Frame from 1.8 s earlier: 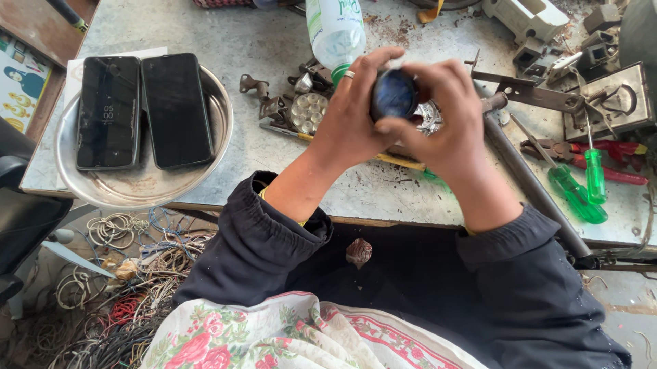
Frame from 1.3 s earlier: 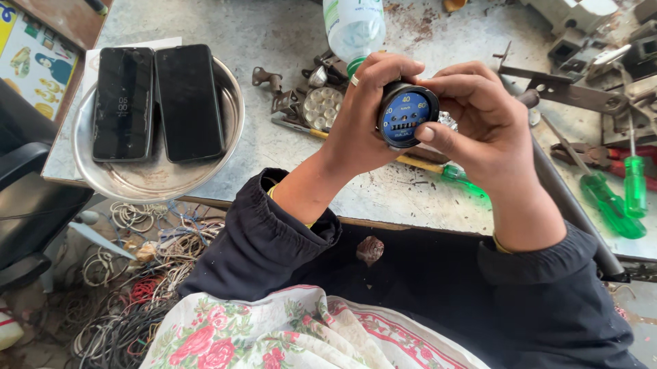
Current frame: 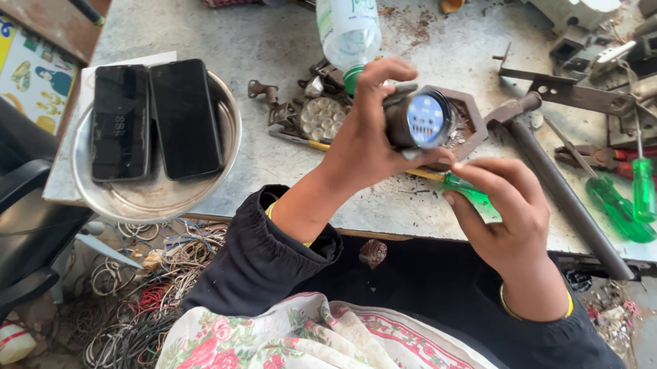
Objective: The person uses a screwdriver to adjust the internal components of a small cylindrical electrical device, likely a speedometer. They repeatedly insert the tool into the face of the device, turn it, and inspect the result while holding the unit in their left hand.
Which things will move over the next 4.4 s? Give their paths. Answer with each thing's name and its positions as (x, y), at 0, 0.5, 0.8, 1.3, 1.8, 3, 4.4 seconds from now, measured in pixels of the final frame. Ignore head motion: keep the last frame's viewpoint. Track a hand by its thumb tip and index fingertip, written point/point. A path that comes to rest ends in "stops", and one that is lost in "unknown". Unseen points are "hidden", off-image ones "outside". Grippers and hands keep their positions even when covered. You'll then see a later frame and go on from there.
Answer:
blue-faced cylindrical speedometer: (419, 119) (439, 141) (432, 149) (464, 155) (465, 156) (422, 129) (334, 65)
long yellow-shafted screwdriver with green handle: (423, 173) (423, 173) (423, 173) (423, 173) (423, 173) (423, 173) (465, 212)
left hand: (448, 158)/(412, 80) (435, 179)/(447, 111) (435, 188)/(448, 120) (442, 182)/(458, 125) (439, 159)/(445, 140) (396, 109)/(424, 77) (296, 47)/(310, 19)
right hand: (449, 189)/(459, 168) (443, 187)/(484, 150) (434, 179)/(479, 131) (469, 185)/(482, 132) (482, 180)/(473, 144) (426, 177)/(456, 140) (506, 263)/(506, 231)

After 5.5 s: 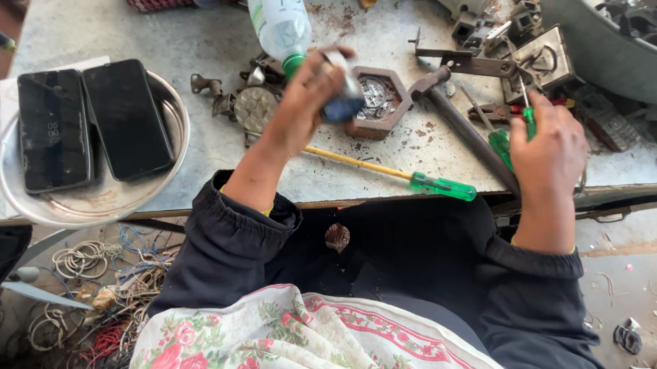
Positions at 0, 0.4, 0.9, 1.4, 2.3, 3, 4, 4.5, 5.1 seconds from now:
blue-faced cylindrical speedometer: (341, 92) (401, 152) (400, 156) (395, 156) (397, 186) (314, 262) (329, 316) (341, 328) (313, 304)
small green-handled screwdriver: (528, 113) (520, 113) (530, 116) (531, 150) (482, 244) (410, 306) (405, 363) outside (409, 365)
left hand: (333, 73)/(347, 57) (390, 123)/(408, 116) (377, 130)/(402, 120) (372, 129)/(398, 121) (369, 172)/(383, 142) (259, 266)/(291, 221) (297, 327)/(299, 265) (345, 343)/(318, 281) (302, 319)/(281, 269)
right hand: (518, 123)/(533, 100) (516, 117)/(524, 84) (521, 113)/(529, 90) (519, 142)/(518, 101) (480, 254)/(471, 217) (420, 306)/(394, 281) (420, 354)/(389, 328) (424, 365)/(391, 338) (405, 353)/(396, 325)

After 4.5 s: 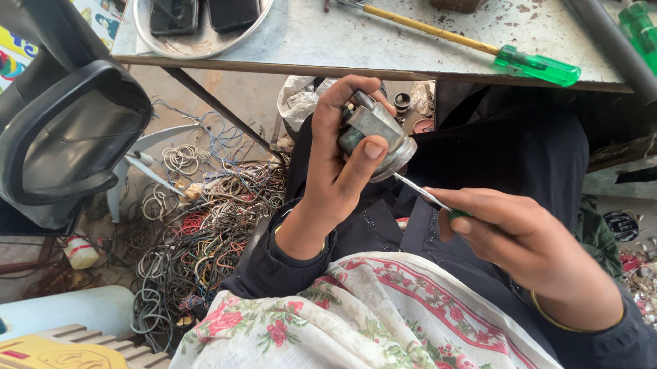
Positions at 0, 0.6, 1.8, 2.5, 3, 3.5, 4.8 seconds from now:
blue-faced cylindrical speedometer: (378, 138) (357, 127) (353, 133) (355, 130) (350, 130) (355, 133) (349, 135)
small green-handled screwdriver: (448, 209) (433, 186) (426, 200) (427, 199) (427, 199) (438, 201) (435, 198)
left hand: (378, 144)/(365, 93) (343, 129)/(332, 89) (322, 130)/(327, 89) (320, 129)/(322, 83) (313, 127)/(326, 111) (317, 129)/(331, 111) (318, 138)/(323, 117)
right hand: (458, 225)/(428, 192) (439, 207)/(436, 167) (423, 218)/(426, 184) (424, 216)/(431, 183) (423, 217)/(435, 198) (433, 218)/(440, 185) (435, 219)/(439, 185)

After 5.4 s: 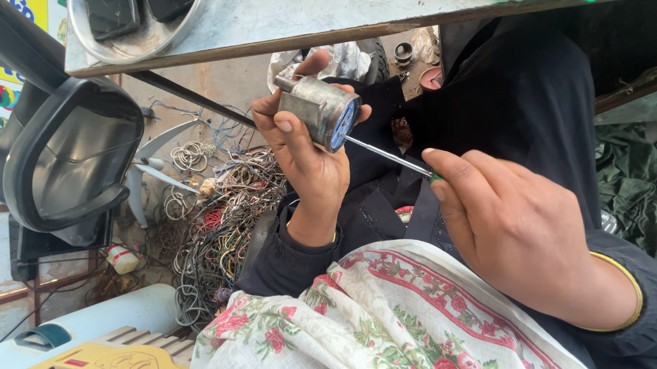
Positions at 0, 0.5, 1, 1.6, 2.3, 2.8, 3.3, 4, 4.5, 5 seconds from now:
blue-faced cylindrical speedometer: (321, 112) (320, 111) (323, 112) (366, 112) (406, 124) (412, 119) (418, 120) (367, 113) (392, 115) (393, 113)
small green-handled screwdriver: (430, 174) (423, 174) (423, 167) (443, 166) (429, 193) (446, 185) (450, 180) (382, 173) (407, 174) (407, 177)
left hand: (282, 120)/(286, 96) (282, 120)/(286, 95) (287, 121)/(291, 96) (317, 94)/(360, 77) (366, 101)/(387, 100) (372, 97)/(393, 96) (376, 96)/(398, 96) (330, 90)/(362, 92) (358, 95)/(392, 94) (358, 91)/(397, 91)
right hand: (434, 195)/(426, 153) (426, 195)/(426, 162) (424, 186)/(427, 157) (433, 145)/(429, 138) (416, 152)/(411, 138) (416, 147)/(420, 135) (420, 143)/(427, 131) (384, 159)/(378, 131) (400, 154)/(405, 134) (405, 158)/(403, 134)

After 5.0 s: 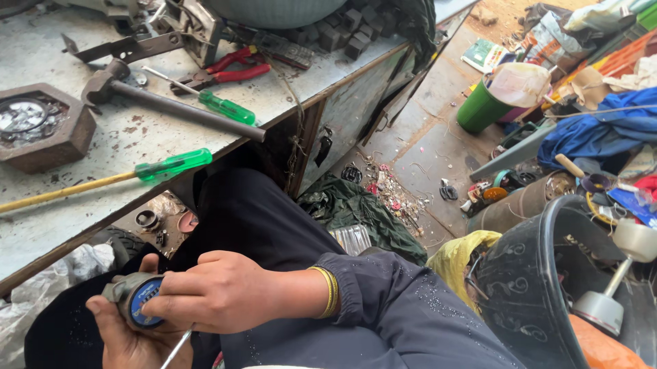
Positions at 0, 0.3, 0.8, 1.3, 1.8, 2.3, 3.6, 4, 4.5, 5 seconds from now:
blue-faced cylindrical speedometer: (138, 297) (137, 296) (133, 271) (85, 289) (61, 313) (59, 313) (67, 311) stops
small green-handled screwdriver: (186, 336) (179, 335) (196, 292) (154, 305) (112, 348) (108, 349) (110, 350) (110, 346) (110, 344) (113, 340)
left hand: (87, 305)/(133, 275) (90, 303)/(132, 272) (75, 284)/(111, 258) (29, 304)/(69, 273) (7, 338)/(59, 284) (6, 332)/(59, 277) (20, 327)/(86, 277) (18, 326)/(91, 274) (19, 326)/(81, 272) (28, 322)/(90, 275)
right hand: (173, 323)/(153, 309) (177, 316)/(150, 302) (150, 285)/(133, 280) (108, 305)/(80, 299) (106, 331)/(78, 325) (102, 335)/(65, 327) (101, 339)/(71, 328) (94, 342)/(69, 323) (110, 331)/(81, 323) (102, 335)/(83, 317)

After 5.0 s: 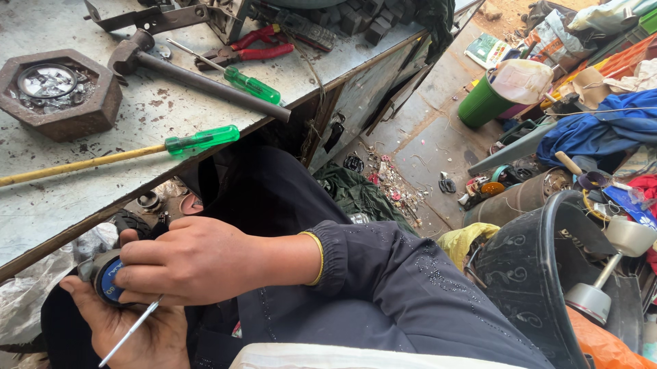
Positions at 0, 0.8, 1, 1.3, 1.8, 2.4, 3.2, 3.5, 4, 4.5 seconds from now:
blue-faced cylindrical speedometer: (107, 277) (109, 273) (112, 277) (119, 276) (127, 273) (138, 255) (93, 291) (93, 296) (92, 300) (100, 297)
small green-handled screwdriver: (153, 306) (151, 314) (141, 297) (112, 246) (70, 170) (216, 197) (228, 272) (222, 278) (229, 278) (235, 266)
left hand: (65, 289)/(121, 247) (68, 288)/(113, 246) (62, 287)/(110, 246) (56, 284)/(111, 245) (62, 285)/(107, 249) (72, 270)/(110, 237) outside/(41, 272) (7, 336)/(44, 281) (1, 345)/(52, 275) (47, 329)/(48, 301)
right hand: (143, 301)/(125, 284) (147, 296)/(118, 290) (152, 273)/(118, 265) (140, 177)/(120, 163) (105, 168)/(93, 157) (157, 163)/(151, 165) (250, 284)/(208, 255) (239, 292)/(195, 268) (246, 281)/(206, 268) (243, 268)/(209, 262)

